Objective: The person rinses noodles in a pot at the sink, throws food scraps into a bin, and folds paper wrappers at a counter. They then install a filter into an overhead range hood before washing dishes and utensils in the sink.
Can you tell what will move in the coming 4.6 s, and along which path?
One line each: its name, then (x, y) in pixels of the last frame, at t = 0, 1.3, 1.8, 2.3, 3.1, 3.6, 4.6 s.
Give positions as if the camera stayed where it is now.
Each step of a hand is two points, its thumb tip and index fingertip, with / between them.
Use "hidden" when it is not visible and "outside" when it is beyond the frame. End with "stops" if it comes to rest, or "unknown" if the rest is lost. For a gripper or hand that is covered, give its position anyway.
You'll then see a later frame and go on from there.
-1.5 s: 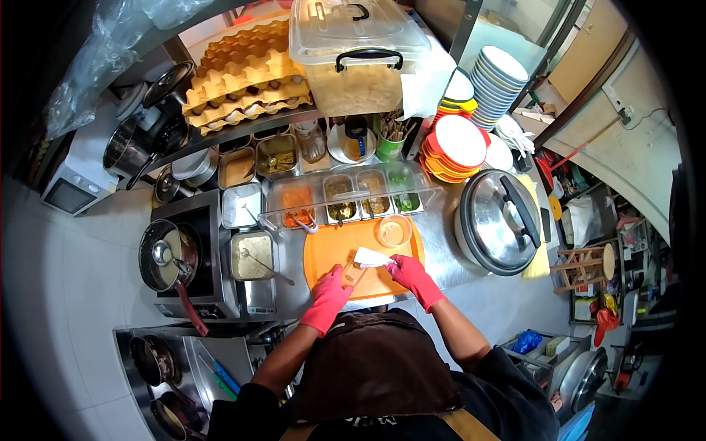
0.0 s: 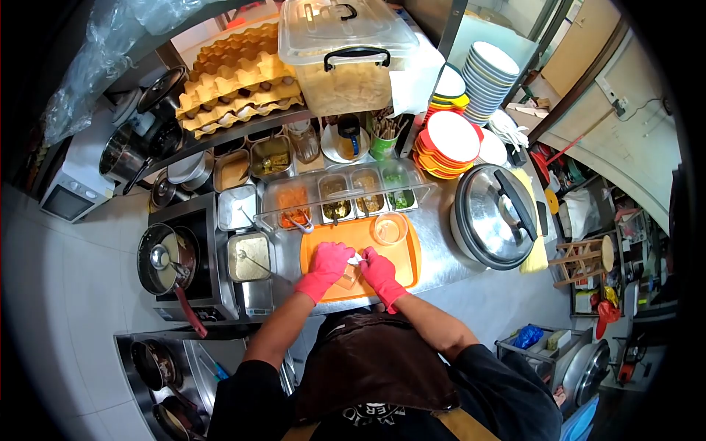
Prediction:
white paper towel: (356, 259) (353, 260) (353, 261) (354, 265) (352, 273) stops
left hand: (349, 257)/(350, 256) (348, 261)/(345, 259) (348, 265)/(346, 260) (347, 274)/(346, 266) (344, 273)/(343, 273) (348, 276)/(343, 271) (349, 277)/(346, 269)
right hand: (361, 261)/(365, 258) (361, 261)/(365, 258) (359, 260)/(365, 257) (359, 262)/(362, 259) (360, 275)/(359, 267) (355, 275)/(355, 267) (353, 276)/(355, 266)

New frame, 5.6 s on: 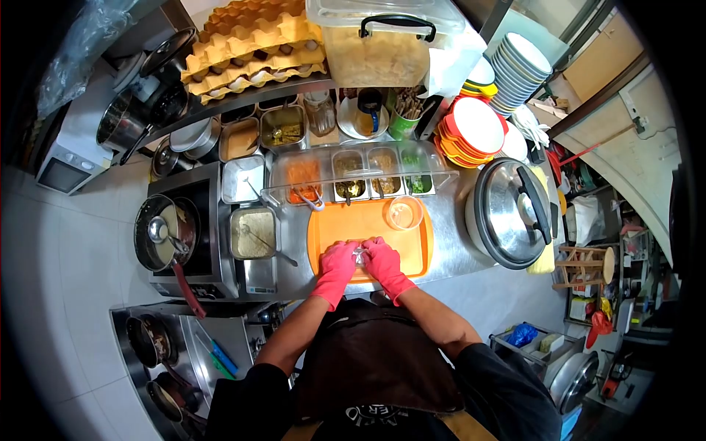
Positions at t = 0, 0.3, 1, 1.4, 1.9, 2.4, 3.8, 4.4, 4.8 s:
small clear plastic grease cup: (360, 260) (359, 257) (360, 254) (360, 254) (360, 254) (360, 254) (360, 254) (366, 250) (368, 249)
white paper towel: (450, 69) (450, 69) (447, 66) (397, 203) (364, 254) (359, 258) (356, 265) (364, 258) (363, 257)
left hand: (355, 256)/(354, 246) (355, 256)/(356, 245) (350, 256)/(349, 240) (362, 253)/(380, 238) (343, 236)/(350, 228) (327, 238)/(351, 231) (353, 267)/(351, 263) (359, 263)/(355, 254) (363, 265)/(355, 250)
right hand: (365, 255)/(363, 247) (364, 254)/(363, 243) (428, 86)/(451, 84) (408, 220)/(405, 205) (398, 271)/(397, 255) (360, 257)/(360, 257) (367, 266)/(374, 266) (369, 262)/(375, 255) (367, 266)/(371, 251)

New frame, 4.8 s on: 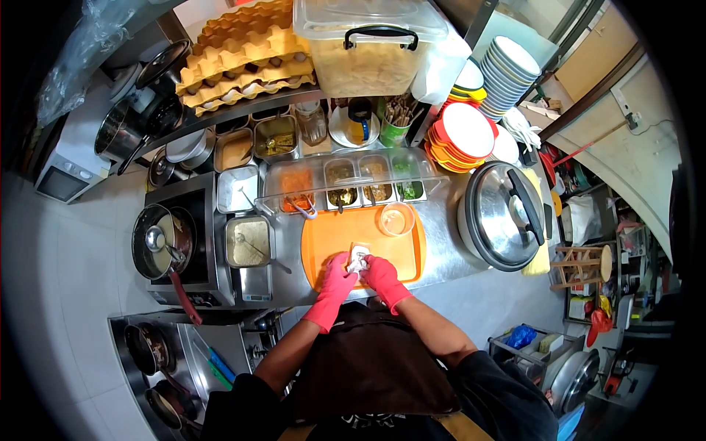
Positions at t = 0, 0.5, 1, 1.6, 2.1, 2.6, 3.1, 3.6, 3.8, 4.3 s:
small clear plastic grease cup: (360, 255) (360, 255) (359, 252) (359, 250) (359, 251) (367, 250) (370, 261) (300, 440) outside outside
white paper towel: (360, 250) (360, 250) (360, 251) (359, 249) (360, 247) (371, 243) (381, 249) outside outside outside
white paper towel: (356, 263) (359, 264) hidden hidden (358, 263) (360, 260) (352, 274) (301, 404) outside outside
left hand: (356, 272)/(348, 257) (352, 261)/(352, 258) (354, 261)/(350, 260) (351, 267)/(350, 263) (352, 265)/(351, 259) (369, 266)/(343, 240) (360, 282)/(330, 260) (321, 406)/(275, 395) outside outside
right hand: (360, 272)/(364, 257) (364, 264)/(365, 256) (359, 272)/(357, 260) (359, 270)/(357, 260) (362, 268)/(360, 259) (382, 265)/(377, 258) (376, 273)/(368, 260) (318, 393)/(294, 385) (310, 429)/(327, 440) outside

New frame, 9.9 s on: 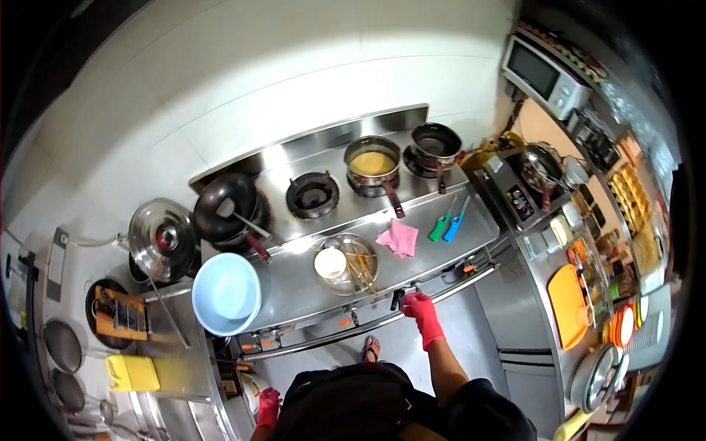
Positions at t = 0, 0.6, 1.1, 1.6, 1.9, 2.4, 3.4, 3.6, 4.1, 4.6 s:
small steel ladle: (537, 168) (537, 168) (537, 168) (537, 159) (537, 159) (543, 159) (556, 158) (539, 138) (378, 181) (340, 241)
left hand: (276, 387)/(273, 383) (290, 394)/(291, 394) (298, 380)/(297, 379) (307, 384)/(305, 381) (313, 369)/(305, 364) unknown
right hand: (408, 296)/(404, 297) (384, 305)/(384, 303) (393, 260)/(394, 262) (568, 180)/(576, 183) (555, 172)/(554, 179) unknown

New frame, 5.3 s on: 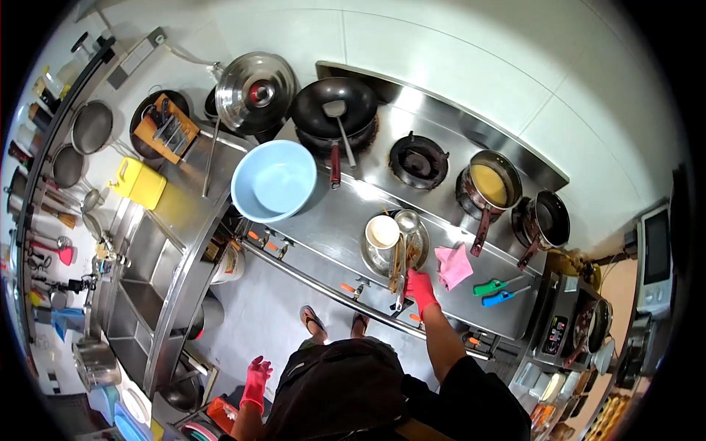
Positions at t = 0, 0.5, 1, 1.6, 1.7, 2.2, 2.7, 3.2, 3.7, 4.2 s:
small steel ladle: (407, 223) (403, 235) (288, 248) (136, 254) (135, 256) (169, 273) stops
steel bowl with white cup and chopsticks: (394, 244) (392, 251) (293, 275) (147, 268) (146, 267) (178, 280) stops
long-handled steel water ladle: (211, 157) (211, 157) (211, 157) (211, 157) (211, 157) (211, 157) (211, 157) (211, 157) (215, 131) (237, 111)
left hand: (265, 362)/(261, 355) (261, 382)/(258, 377) (235, 373)/(235, 371) (243, 397)/(246, 398) (241, 393)/(245, 394) (210, 373)/(214, 378) (209, 383)/(215, 389) (175, 343)/(177, 344) (177, 321)/(180, 321) (160, 296)/(163, 298)
right hand: (409, 268)/(405, 275) (406, 281)/(406, 284) (319, 297)/(322, 302) (153, 257)/(160, 260) (151, 254)/(156, 254) (182, 271)/(187, 272) (177, 275)/(179, 276) (184, 187)/(187, 189) (199, 162)/(205, 165) (229, 109)/(230, 111)

